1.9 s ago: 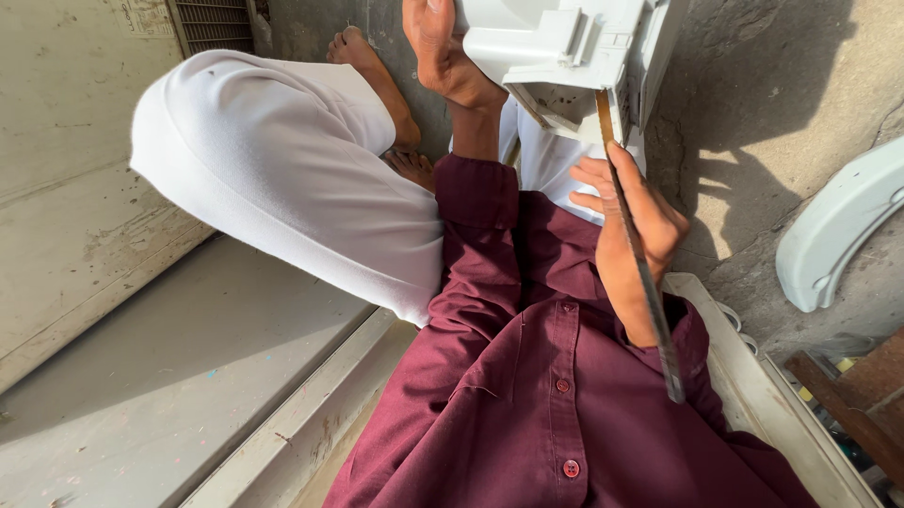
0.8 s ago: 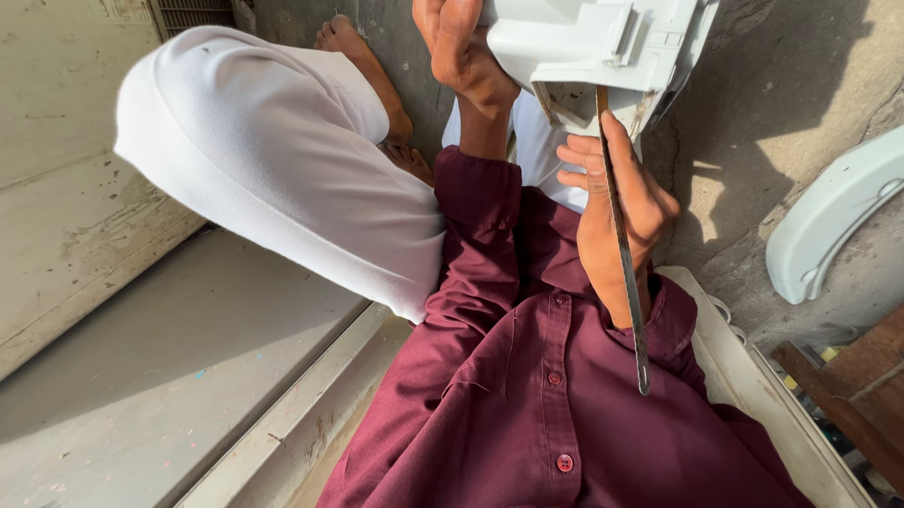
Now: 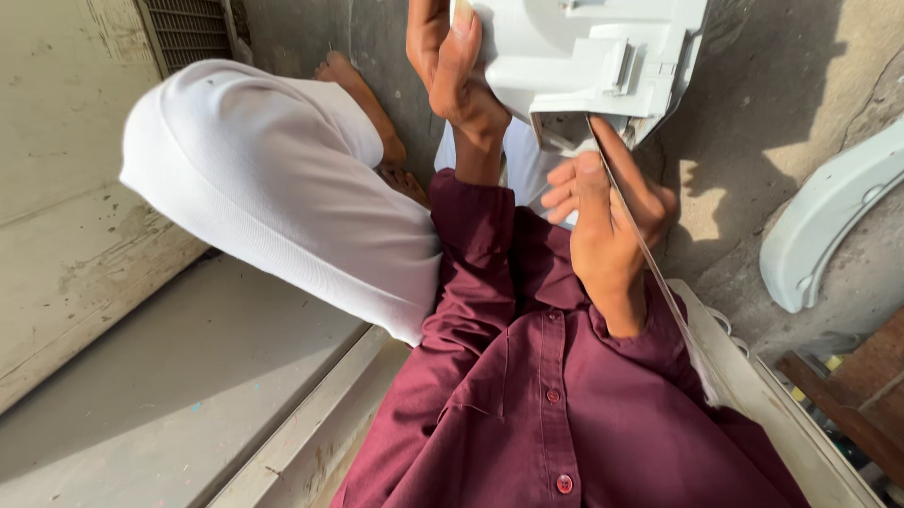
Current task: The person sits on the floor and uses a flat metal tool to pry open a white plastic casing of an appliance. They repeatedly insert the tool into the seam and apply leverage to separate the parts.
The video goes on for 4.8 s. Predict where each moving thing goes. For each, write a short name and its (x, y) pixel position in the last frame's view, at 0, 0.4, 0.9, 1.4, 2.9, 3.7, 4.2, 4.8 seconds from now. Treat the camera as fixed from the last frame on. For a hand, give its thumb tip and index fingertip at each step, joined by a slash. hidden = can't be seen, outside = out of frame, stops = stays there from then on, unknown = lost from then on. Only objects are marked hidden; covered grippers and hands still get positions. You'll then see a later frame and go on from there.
white plastic appliance casing: (593, 42) (592, 36) (579, 39) (583, 41) (563, 30) (546, 18) (543, 26) (541, 36)
flat metal blade with orange tip: (651, 261) (664, 218) (664, 227) (631, 242) (657, 238) (724, 235) (690, 253) (684, 247)
right hand: (586, 127)/(585, 80) (594, 139)/(593, 95) (593, 159)/(589, 116) (592, 182)/(590, 139) (605, 184)/(600, 143) (620, 181)/(604, 156) (599, 179)/(587, 141) (592, 167)/(582, 136)

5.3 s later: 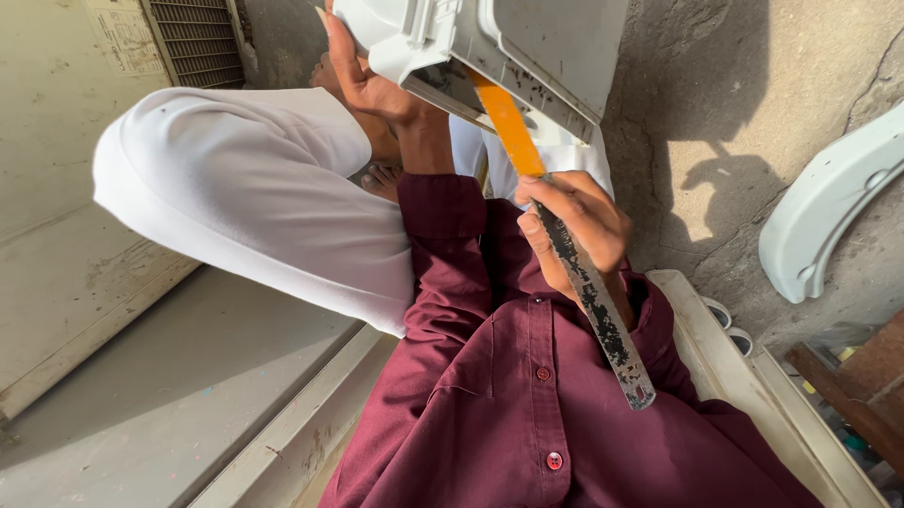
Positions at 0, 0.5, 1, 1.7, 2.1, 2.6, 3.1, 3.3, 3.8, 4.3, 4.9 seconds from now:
white plastic appliance casing: (501, 49) (528, 56) (520, 68) (505, 69) (504, 72) (511, 74) (505, 70) (517, 75) (515, 71) stops
flat metal blade with orange tip: (562, 240) (522, 200) (524, 216) (609, 229) (673, 216) (544, 257) (556, 245) (546, 224) (597, 218) (581, 185) (569, 201)
left hand: (346, 40)/outside (347, 34)/(385, 18) (348, 41)/(384, 20) (355, 41)/(387, 10) (358, 42)/outside (366, 44)/(389, 0) (416, 45)/(358, 16) (402, 44)/(378, 18) (413, 40)/(371, 14) (419, 37)/(365, 8) (429, 37)/(364, 4)
right hand: (520, 210)/(524, 177) (506, 159)/(509, 130) (489, 166)/(485, 146) (577, 213)/(576, 187) (572, 176)/(559, 159) (511, 192)/(509, 174) (530, 189)/(525, 172) (521, 184)/(514, 165) (577, 190)/(577, 155) (577, 185)/(577, 156) (557, 199)/(558, 178)

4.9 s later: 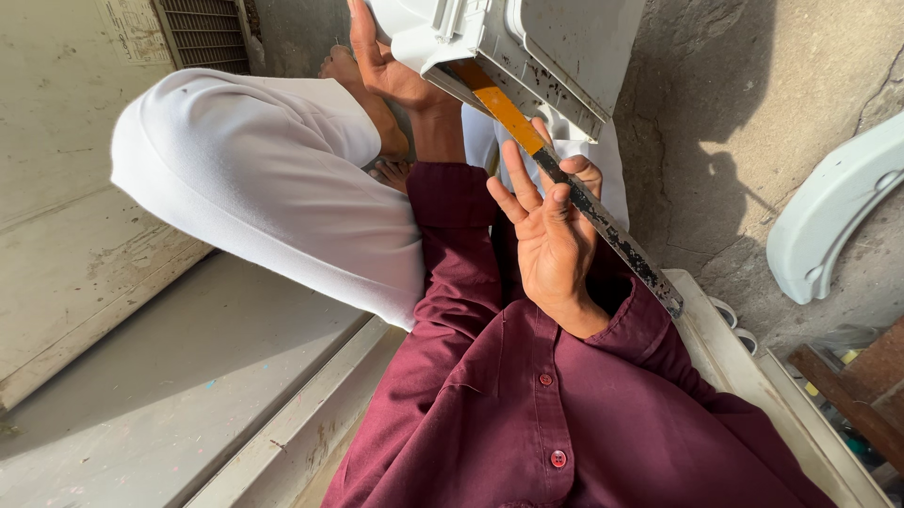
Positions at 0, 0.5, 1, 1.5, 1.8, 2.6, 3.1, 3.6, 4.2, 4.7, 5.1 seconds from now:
white plastic appliance casing: (516, 54) (504, 54) (507, 48) (494, 57) (496, 56) (505, 55) (511, 54) (508, 56) (512, 43) (501, 38) (498, 37)
flat metal blade with orange tip: (572, 190) (605, 231) (688, 207) (675, 167) (621, 224) (542, 223) (546, 186) (562, 193) (609, 197) (638, 116) (677, 175)
left hand: (426, 28)/outside (364, 31)/outside (384, 22)/outside (393, 34)/outside (397, 39)/outside (403, 23)/outside (412, 18)/outside (418, 18)/outside (401, 23)/outside (380, 19)/outside (391, 15)/outside
right hand: (560, 189)/(560, 167) (546, 172)/(537, 146) (569, 143)/(561, 129) (568, 127)/(562, 113) (537, 150)/(533, 136) (522, 177)/(516, 167) (513, 162)/(528, 132) (532, 165)/(538, 138) (563, 164)/(560, 131) (584, 111)/(563, 90) (568, 120)/(561, 102)

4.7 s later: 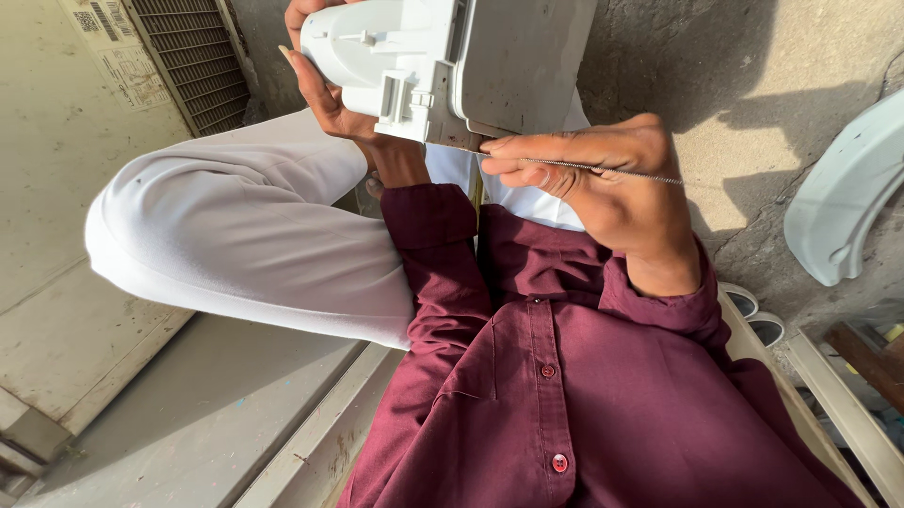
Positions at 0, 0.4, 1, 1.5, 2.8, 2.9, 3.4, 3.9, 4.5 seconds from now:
white plastic appliance casing: (455, 71) (453, 68) (465, 74) (478, 73) (473, 69) (470, 70) (455, 68) (466, 73) (484, 73)
flat metal blade with orange tip: (579, 165) (629, 221) (502, 265) (507, 254) (582, 238) (581, 244) (647, 230) (487, 258) (518, 278)
left hand: (326, 73)/(325, 22) (339, 64)/(318, 19) (376, 53)/(300, 43) (365, 49)/(314, 28) (347, 50)/(313, 11) (328, 56)/(315, 7) (349, 66)/(324, 19) (366, 58)/(305, 44) (391, 42)/(333, 27)
right hand: (521, 165)/(499, 142) (509, 172)/(499, 154) (473, 203)/(459, 183) (494, 217)/(488, 198) (540, 207)/(542, 172) (532, 205)/(533, 177) (535, 171)/(521, 151) (467, 217)/(459, 189) (484, 199)/(465, 180)

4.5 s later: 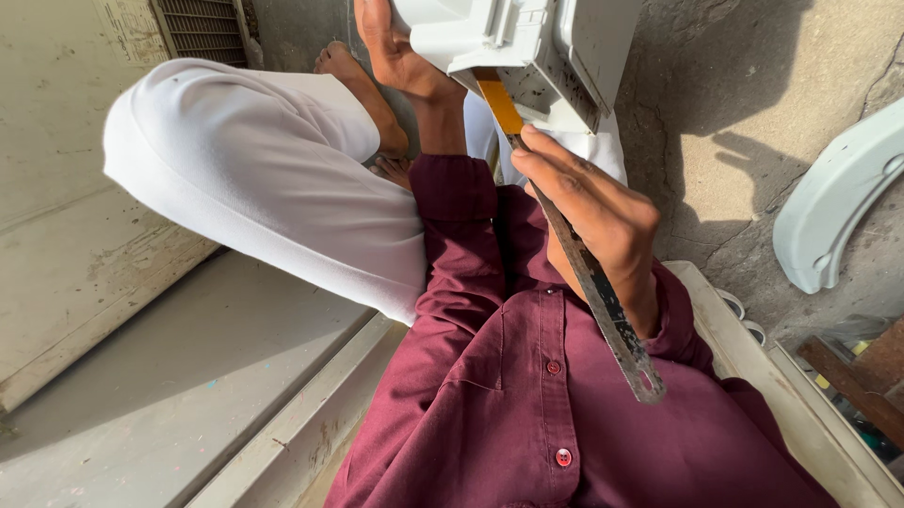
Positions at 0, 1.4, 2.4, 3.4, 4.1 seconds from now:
white plastic appliance casing: (525, 51) (534, 63) hidden (553, 59) (549, 61)
flat metal blade with orange tip: (569, 237) (609, 229) (646, 212) (604, 194) (632, 203)
left hand: (438, 9)/outside (411, 20)/(412, 1) unknown
right hand: (540, 155)/(528, 131) (541, 163)/(533, 131) (566, 159)/(563, 137) (558, 144)/(562, 114) (564, 159)/(563, 136)

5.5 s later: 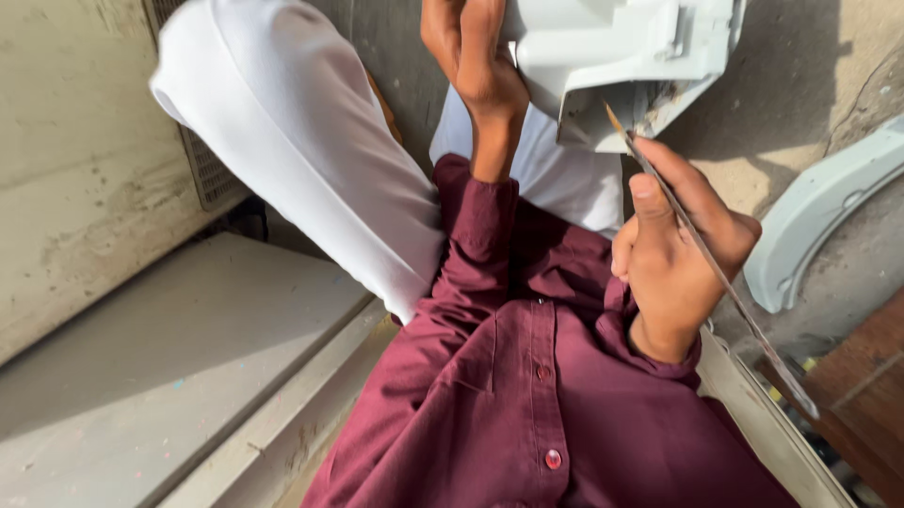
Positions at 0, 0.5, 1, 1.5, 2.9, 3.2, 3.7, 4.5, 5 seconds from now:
white plastic appliance casing: (624, 59) (622, 50) (604, 53) (600, 55) (578, 51) (585, 53) (586, 56) (601, 52) (669, 45)
flat metal blade with orange tip: (710, 261) (612, 201) (703, 229) (697, 218) (676, 184) (668, 226) (646, 252) (684, 205) (710, 221)
left hand: outside/(483, 5) outside/(481, 3) outside outside (456, 7)/outside outside outside outside outside
right hand: (628, 151)/(628, 128) (600, 153)/(597, 130) (636, 140)/(632, 109) (629, 135)/(628, 106) (613, 108)/(613, 83) (611, 121)/(613, 97) (616, 121)/(614, 101) (601, 129)/(600, 109) (635, 143)/(635, 119)

